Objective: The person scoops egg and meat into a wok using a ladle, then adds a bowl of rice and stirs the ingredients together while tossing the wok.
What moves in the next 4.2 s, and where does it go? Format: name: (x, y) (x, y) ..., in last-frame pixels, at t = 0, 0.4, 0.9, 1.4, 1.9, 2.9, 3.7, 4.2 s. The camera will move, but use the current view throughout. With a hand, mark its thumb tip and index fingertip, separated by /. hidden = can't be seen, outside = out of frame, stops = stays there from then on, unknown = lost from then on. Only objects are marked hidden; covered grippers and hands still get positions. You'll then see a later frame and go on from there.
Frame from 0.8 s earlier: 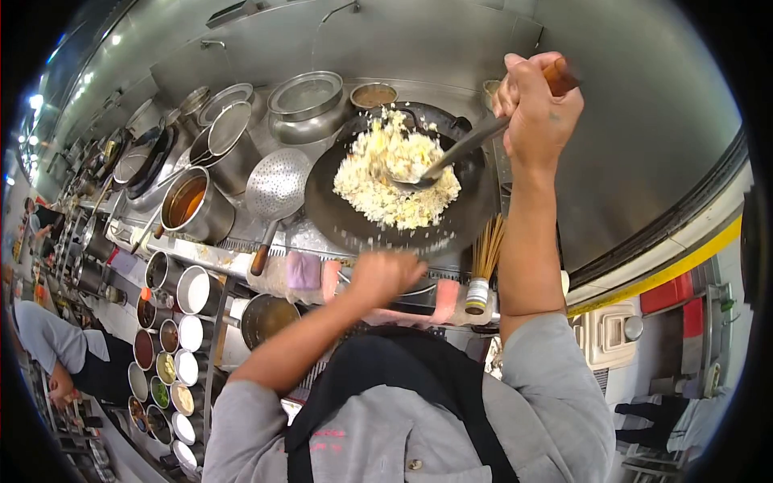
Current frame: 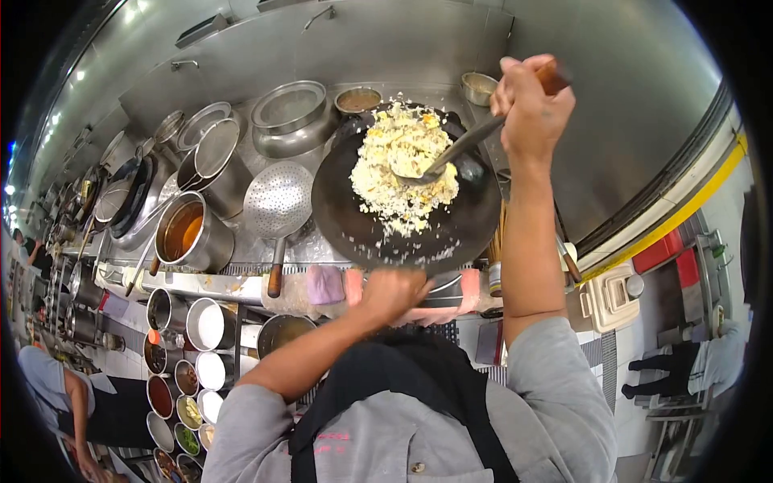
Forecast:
black wok with fried rice: (406, 193) (409, 182) (414, 162) (414, 149) (411, 144) (408, 145) stops
metal ladle with wooden handle: (471, 140) (475, 132) (479, 96) (463, 111) (448, 105) (436, 90) (453, 123) (434, 116)
left hand: (432, 285)/(412, 286) (430, 274)/(412, 276) (435, 230)/(419, 235) (428, 213)/(415, 217) (427, 212)/(415, 217) (426, 211)/(414, 215) (421, 248)/(415, 238) (379, 327)/(377, 329)
right hand: (505, 59)/(514, 77) (498, 56)/(510, 69) (504, 18)/(517, 32) (475, 61)/(485, 72) (461, 55)/(471, 63) (438, 34)/(445, 40) (460, 66)/(474, 74) (438, 55)/(443, 61)

